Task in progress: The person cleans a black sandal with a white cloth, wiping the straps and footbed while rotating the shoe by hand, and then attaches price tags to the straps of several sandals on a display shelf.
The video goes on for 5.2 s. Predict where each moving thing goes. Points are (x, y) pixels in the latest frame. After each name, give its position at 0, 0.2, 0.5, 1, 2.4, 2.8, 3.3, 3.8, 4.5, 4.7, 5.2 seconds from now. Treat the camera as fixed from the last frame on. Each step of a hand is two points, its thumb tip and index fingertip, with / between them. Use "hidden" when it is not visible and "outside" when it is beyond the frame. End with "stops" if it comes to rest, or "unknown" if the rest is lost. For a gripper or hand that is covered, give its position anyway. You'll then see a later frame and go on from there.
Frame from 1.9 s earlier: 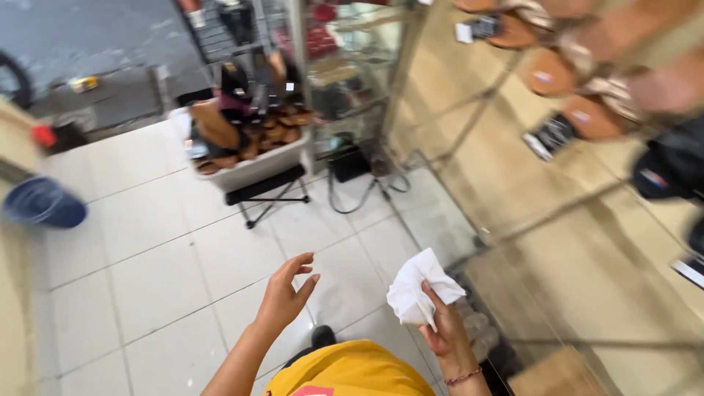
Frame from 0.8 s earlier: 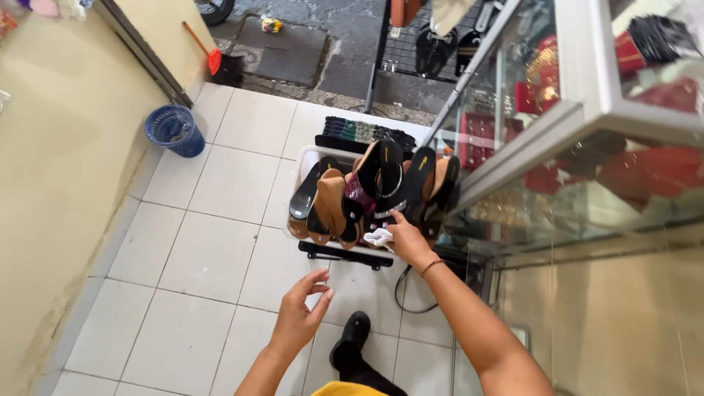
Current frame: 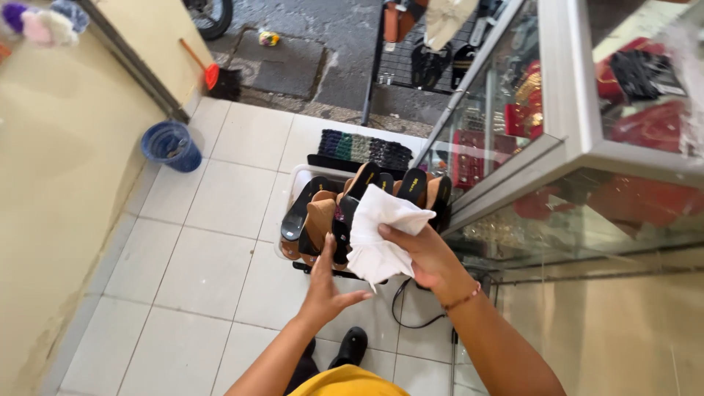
white cloth: (382, 233) (391, 246) (451, 316) outside outside outside outside outside outside outside outside
black sandal with rhinestone straps: (350, 220) (363, 303) (392, 290) (399, 354) outside outside outside outside outside outside outside
left hand: (366, 293)/(328, 237) (376, 285)/(371, 245) (366, 265)/(397, 276) (377, 308)/(387, 326) outside outside outside outside outside outside outside
right hand: (383, 231)/(376, 213) (398, 245)/(391, 224) (430, 325)/(441, 303) outside outside outside outside outside outside outside outside

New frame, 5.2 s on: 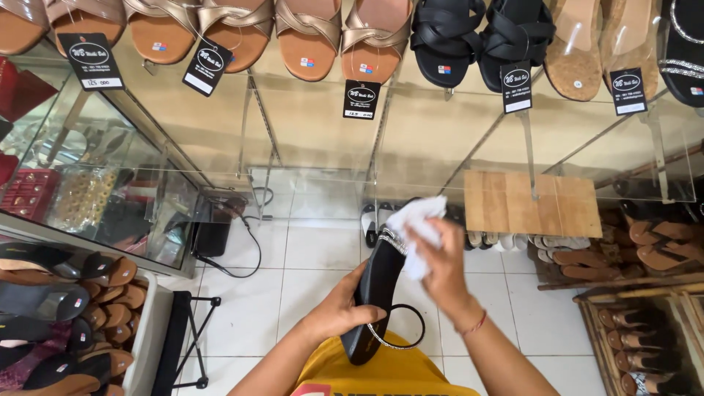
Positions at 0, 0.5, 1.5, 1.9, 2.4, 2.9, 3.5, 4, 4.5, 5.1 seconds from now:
white cloth: (418, 231) (398, 258) (408, 289) (387, 293) (407, 249) (384, 265) (392, 243) (402, 293) (429, 226) (432, 210)
black sandal with rhinestone straps: (378, 282) (381, 291) (346, 249) (361, 251) (365, 268) (378, 273) (373, 284) (363, 270) (374, 277) (373, 274)
left hand: (381, 312)/(380, 256) (405, 331)/(395, 263) (331, 227)/(356, 228) (344, 253)/(392, 237) (352, 270)/(380, 272) (347, 268)/(371, 247) (352, 257)/(378, 261) (338, 250)/(368, 258) (356, 259)/(378, 266) (348, 254)/(377, 266)
right hand: (417, 246)/(410, 225) (400, 283)/(388, 267) (406, 318)/(384, 300) (380, 313)/(378, 298) (400, 270)/(402, 257) (389, 301)/(374, 284) (394, 269)/(384, 258) (402, 312)/(397, 295) (427, 257)/(414, 228) (433, 236)/(421, 207)

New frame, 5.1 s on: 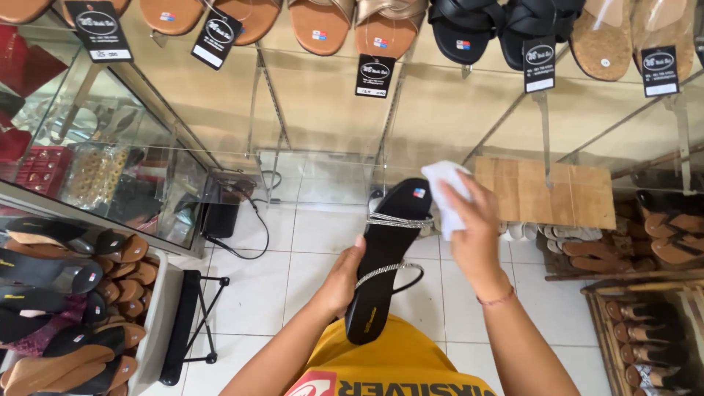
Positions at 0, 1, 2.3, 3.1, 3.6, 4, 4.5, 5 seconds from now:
white cloth: (447, 195) (370, 298) (443, 242) (369, 218) (371, 219) (347, 257) (342, 266) (415, 253)
black sandal with rhinestone straps: (385, 259) (379, 226) (358, 247) (338, 262) (331, 262) (322, 223) (336, 227) (365, 243)
left hand: (361, 238)/(388, 251) (351, 216)/(383, 225) (346, 241)/(377, 234) (337, 255)/(358, 275) (329, 254)/(355, 270) (341, 233)/(356, 224) (346, 235)/(358, 214) (358, 226)/(365, 208)
right hand: (446, 220)/(436, 191) (378, 316)/(362, 311) (434, 266)/(442, 239) (374, 246)/(366, 228) (369, 248)/(361, 228) (351, 289)/(343, 270) (351, 295)/(337, 272) (411, 258)/(413, 235)

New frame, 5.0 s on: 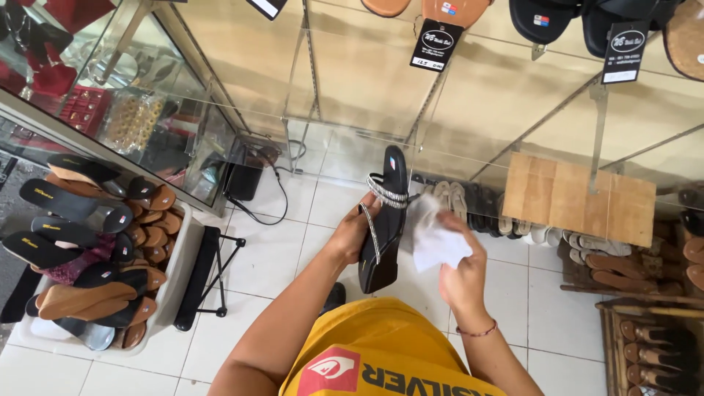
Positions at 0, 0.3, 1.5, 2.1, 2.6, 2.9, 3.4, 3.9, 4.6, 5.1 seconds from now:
white cloth: (437, 236) (409, 275) (392, 255) (400, 243) (392, 265) (493, 219) (423, 226) (432, 210) (518, 207) (448, 214)
black sandal with rhinestone straps: (384, 222) (371, 220) (383, 216) (399, 224) (409, 208) (402, 220) (418, 234) (410, 238) (406, 228) (406, 237)
left hand: (379, 204)/(388, 186) (371, 200)/(388, 192) (376, 215)/(396, 223) (366, 205)/(396, 205) (383, 204)/(411, 225) (406, 234)/(402, 213) (411, 264)/(414, 209) (412, 270)/(417, 215) (403, 278)/(410, 205) (409, 286)/(417, 212)
right hand: (432, 242)/(437, 219) (405, 281)/(397, 258) (386, 283)/(381, 266) (403, 266)/(391, 245) (402, 289)/(388, 272) (493, 235)/(501, 208) (419, 260)/(411, 237) (423, 238)/(426, 213) (504, 220)/(524, 201) (441, 230)/(436, 209)

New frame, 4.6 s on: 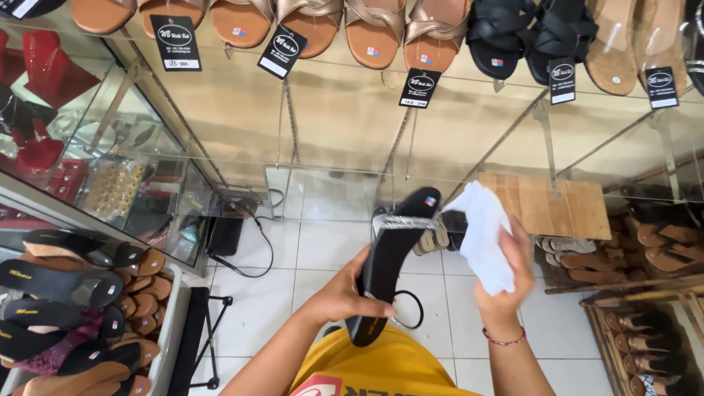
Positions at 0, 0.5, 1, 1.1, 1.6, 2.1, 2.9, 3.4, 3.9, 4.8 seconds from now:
white cloth: (484, 234) (424, 247) (448, 221) (397, 246) (398, 250) (400, 266) (536, 296) (538, 291) (611, 311) outside
black sandal with rhinestone straps: (387, 264) (389, 273) (382, 271) (370, 287) (379, 271) (404, 265) (482, 258) (560, 253) (605, 202) outside
left hand: (390, 313)/(389, 242) (396, 320)/(396, 248) (391, 313)/(388, 246) (393, 307)/(395, 269) (393, 299)/(389, 248) (394, 302)/(396, 244) (444, 248)/(470, 251) (520, 256)/(533, 257) (584, 254)/(544, 186) (638, 147)/(660, 101)
right hand: (473, 247)/(487, 228) (420, 263)/(412, 243) (437, 241)/(434, 216) (402, 274)/(390, 254) (402, 268)/(392, 251) (402, 287)/(396, 273) (541, 330)/(548, 302) (547, 313)/(545, 293) (651, 296)/(623, 278) outside

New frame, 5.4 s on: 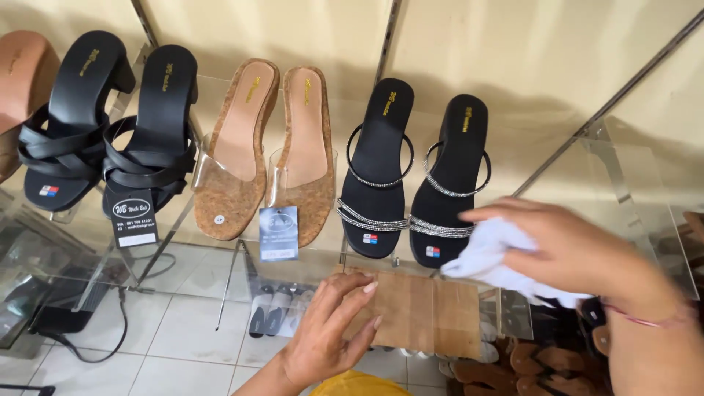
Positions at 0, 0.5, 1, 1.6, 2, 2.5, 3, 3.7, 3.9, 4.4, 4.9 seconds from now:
white cloth: (504, 257) (533, 216) (551, 217) (551, 217) (551, 217) (551, 217) (551, 217) hidden hidden hidden hidden
black sandal with rhinestone straps: (451, 181) (437, 184) (436, 178) (434, 168) (430, 167) (430, 167) (430, 167) hidden hidden hidden hidden
cork sandal with clear strap: (303, 154) (303, 154) (303, 154) (303, 154) (303, 154) (272, 163) (298, 169) (329, 191) hidden hidden hidden
left hand: (376, 320)/(372, 284) (367, 253)/(368, 203) (369, 232)/(374, 215) (376, 229)/(378, 208) (337, 302)/(328, 297) (279, 265)/(274, 236) (284, 270)/(286, 248) outside outside outside outside
right hand: (513, 256)/(471, 215) (506, 250)/(519, 203) (415, 236)/(430, 223) (423, 224)/(434, 215) (461, 300)/(439, 291) (264, 96)/(292, 47) (290, 107)/(327, 81) (187, 391)/(155, 374) outside outside outside

